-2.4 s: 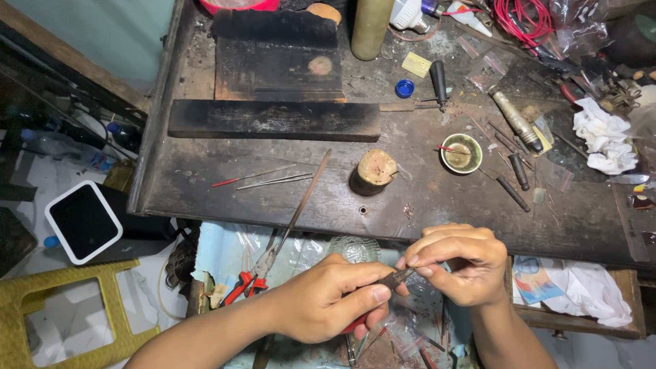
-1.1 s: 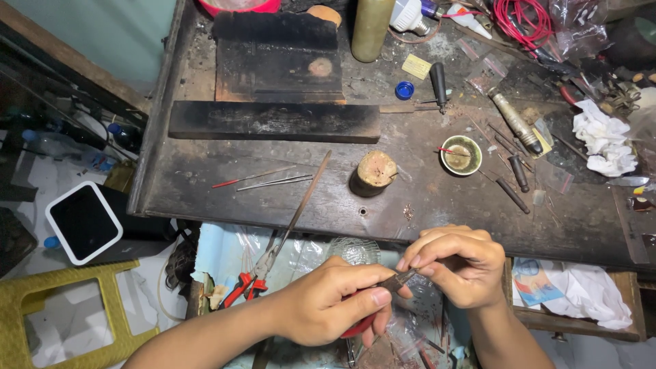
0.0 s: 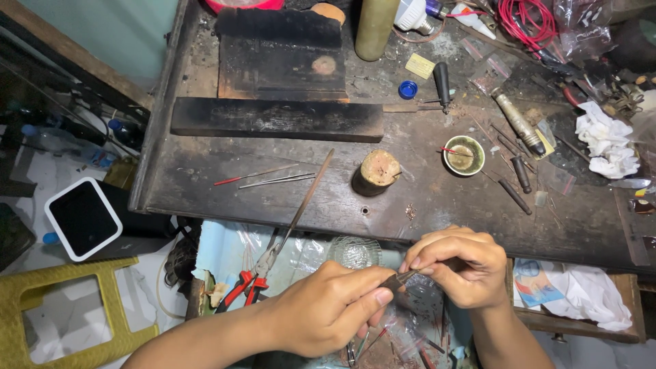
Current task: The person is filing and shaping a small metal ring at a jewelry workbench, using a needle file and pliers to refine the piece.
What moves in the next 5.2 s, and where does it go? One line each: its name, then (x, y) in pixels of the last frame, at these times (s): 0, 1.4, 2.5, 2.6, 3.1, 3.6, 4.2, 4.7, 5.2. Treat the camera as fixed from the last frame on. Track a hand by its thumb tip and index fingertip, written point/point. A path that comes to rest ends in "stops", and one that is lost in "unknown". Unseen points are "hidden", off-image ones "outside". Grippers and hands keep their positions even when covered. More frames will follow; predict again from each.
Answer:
red-handled round-nose pliers: (387, 285) (365, 279) (339, 249) (337, 241) (344, 241) (347, 251) (353, 250) (348, 245) (344, 237)
small metal ring: (409, 272) (401, 278) (378, 248) (375, 245) (385, 249) (382, 250) (382, 250) (381, 248) (379, 259)
left hand: (385, 294)/(385, 308) (396, 285)/(384, 266) (362, 249)/(369, 249) (360, 241)/(368, 247) (367, 243)/(376, 248) (365, 247)/(373, 241) (368, 245)/(370, 242) (368, 242)/(372, 244) (372, 247)/(377, 252)
right hand: (418, 265)/(419, 267) (421, 268)/(416, 272) (431, 260)/(387, 241) (423, 252)/(382, 250) (387, 254)/(397, 250) (381, 256)/(392, 250) (386, 250)/(387, 249) (381, 253)/(389, 245) (380, 268)/(388, 258)

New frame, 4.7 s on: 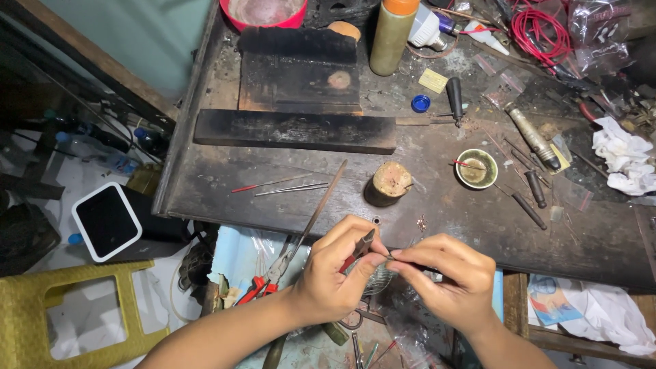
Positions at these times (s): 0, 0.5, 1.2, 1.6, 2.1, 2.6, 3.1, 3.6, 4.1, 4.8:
red-handled round-nose pliers: (357, 253) (353, 246) (356, 254) (356, 259) (357, 259) (359, 243) (387, 295) hidden hidden (335, 232)
dark pliers with worn red handles: hidden hidden hidden hidden hidden (441, 355) (441, 355) hidden hidden (370, 237)
small metal ring: (390, 257) (387, 268) (395, 267) (395, 274) (394, 273) (393, 259) (429, 231) (423, 233) (421, 243) (406, 240)
left hand: (377, 251)/(380, 253) (380, 256)/(386, 262) (386, 268)/(392, 270) (386, 270)/(391, 274) (385, 268)/(393, 270) (385, 258)/(392, 254) (417, 304)/(413, 306) outside/(450, 359) outside (366, 243)/(376, 234)
right hand: (390, 263)/(398, 255) (388, 278)/(396, 268) (401, 275)/(414, 265) (396, 281)/(408, 271) (393, 279)/(406, 271) (398, 261)/(394, 262) (433, 228)/(432, 230) (428, 237)/(435, 230) (427, 244)/(435, 234) (414, 240)/(413, 242)

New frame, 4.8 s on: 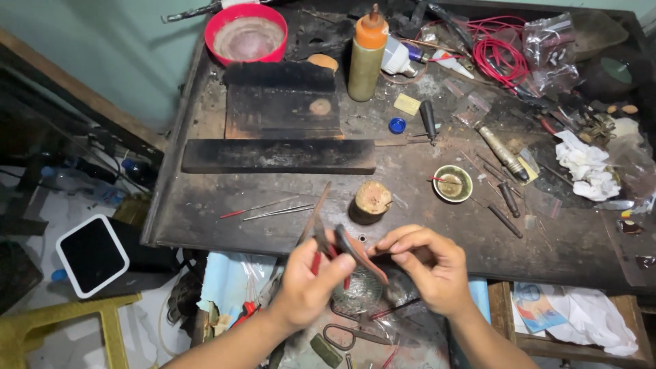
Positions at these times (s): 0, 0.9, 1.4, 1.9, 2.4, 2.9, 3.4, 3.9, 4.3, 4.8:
red-handled round-nose pliers: (321, 249) (336, 267) (335, 283) (337, 280) (327, 283) (326, 293) (318, 286) (320, 293) (324, 296) (328, 298)
dark pliers with worn red handles: (355, 252) (386, 272) (385, 303) (385, 302) (392, 267) (389, 271) (400, 273) (402, 269) stops
small metal ring: (387, 252) (372, 261) (368, 270) (368, 277) (353, 276) (353, 279) (355, 275) (361, 275) (365, 269) (367, 270)
left hand: (350, 258)/(360, 249) (364, 270)/(362, 262) (361, 272)/(361, 268) (357, 277)/(361, 275) (345, 279)/(350, 272) (346, 287)/(343, 280) (349, 276)/(339, 276) (352, 277)/(346, 279) (349, 274)/(347, 278) (341, 277)/(347, 282)
right hand: (395, 252)/(395, 254) (381, 257)/(380, 259) (375, 269)/(374, 271) (372, 275)/(375, 280) (374, 287)/(362, 258) (395, 269)/(360, 257) (385, 286)/(375, 274) (386, 281)/(377, 271) (390, 277)/(377, 271) (392, 277)/(377, 273)

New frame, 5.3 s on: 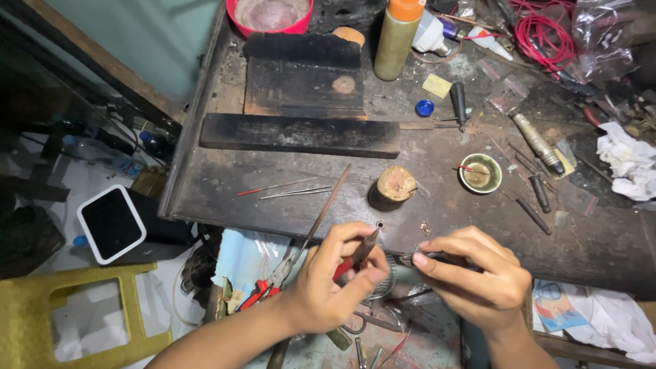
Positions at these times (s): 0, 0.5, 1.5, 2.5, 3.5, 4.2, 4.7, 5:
red-handled round-nose pliers: (355, 258) (362, 262) (358, 254) (360, 247) (361, 245) (362, 244) (370, 253) (396, 264)
dark pliers with worn red handles: (439, 259) (457, 256) (453, 247) (457, 246) (456, 245) (445, 252) (454, 256) (451, 246)
small metal ring: (404, 258) (421, 255) (419, 247) (421, 245) (419, 243) (426, 240) (425, 252) (434, 265)
left hand: (379, 273)/(375, 235) (372, 271)/(415, 255) (376, 256)/(420, 249) (377, 249)/(421, 244) (378, 249)/(419, 243) (383, 250)/(424, 243) (386, 259)/(419, 249) (393, 274)/(405, 258)
right hand: (419, 264)/(417, 259) (435, 259)/(435, 249) (431, 254)/(430, 241) (434, 254)/(433, 240) (436, 253)/(430, 239) (436, 250)/(438, 235) (445, 260)/(449, 233) (436, 271)/(428, 255)

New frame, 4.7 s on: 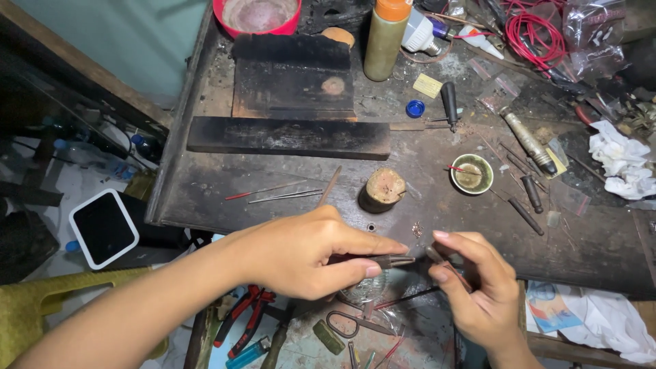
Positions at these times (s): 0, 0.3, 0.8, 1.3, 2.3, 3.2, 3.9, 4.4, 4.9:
red-handled round-nose pliers: (357, 261) (382, 273) (381, 277) (372, 309) (357, 356) stops
dark pliers with worn red handles: (446, 261) (440, 251) (435, 258) (433, 256) (424, 253) (405, 270) (406, 270) (406, 273) (411, 275)
small metal ring: (414, 259) (423, 273) (420, 276) (421, 276) (406, 268) (385, 279) (387, 281) (381, 276) (377, 268)
left hand: (374, 267)/(408, 256) (381, 282)/(394, 265) (377, 287)/(391, 270) outside (369, 263)/(374, 252) (374, 278)/(379, 271) (375, 278)/(383, 275) (373, 273)/(377, 276) (370, 267)/(374, 269)
right hand: (436, 266)/(440, 237) (426, 278)/(418, 260) (425, 277)/(416, 271) (428, 276)/(416, 272) (411, 267)/(405, 262) (390, 278)/(386, 275) (393, 280)/(388, 277) (392, 284)/(389, 276) (397, 277)/(402, 266)

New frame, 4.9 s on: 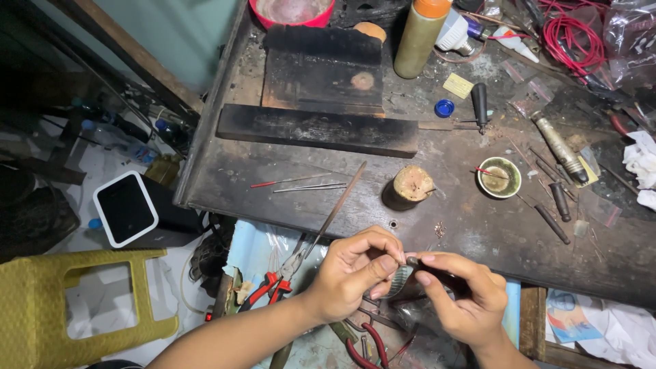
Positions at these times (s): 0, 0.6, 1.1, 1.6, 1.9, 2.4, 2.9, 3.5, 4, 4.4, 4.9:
dark pliers with worn red handles: (430, 273) (394, 344) (426, 367) stops
small metal ring: (403, 261) (392, 245) (408, 257) (411, 256) (412, 258) hidden hidden hidden hidden (442, 230) (435, 233)
small green cup: (499, 177) (499, 177) (499, 177) (499, 177) (499, 177) (499, 177) (499, 182) (407, 243) (409, 234) stops
thin red-handled applicator stick: (490, 173) (490, 173) (490, 173) (490, 173) (490, 173) (490, 173) (486, 177) (445, 216) (406, 253) (406, 240) (404, 233)
left hand: (395, 260)/(400, 262) (390, 245)/(390, 247) (401, 258)/(401, 250) (401, 260)/(411, 258) (386, 256)/(410, 257) (382, 236)/(389, 227) (377, 233)/(381, 220) (389, 247)/(387, 227) (392, 243)/(387, 233) (396, 260)/(402, 248) (384, 239)/(392, 231)
right hand: (420, 273)/(426, 262) (401, 364)/(380, 354) (410, 263)/(413, 257) (407, 265)/(412, 255) (409, 262)/(415, 254) (489, 196)/(485, 193) (486, 194)/(482, 188) (417, 248)/(409, 247) (426, 234)/(417, 233) (449, 237)/(449, 233) (440, 238)/(439, 234)

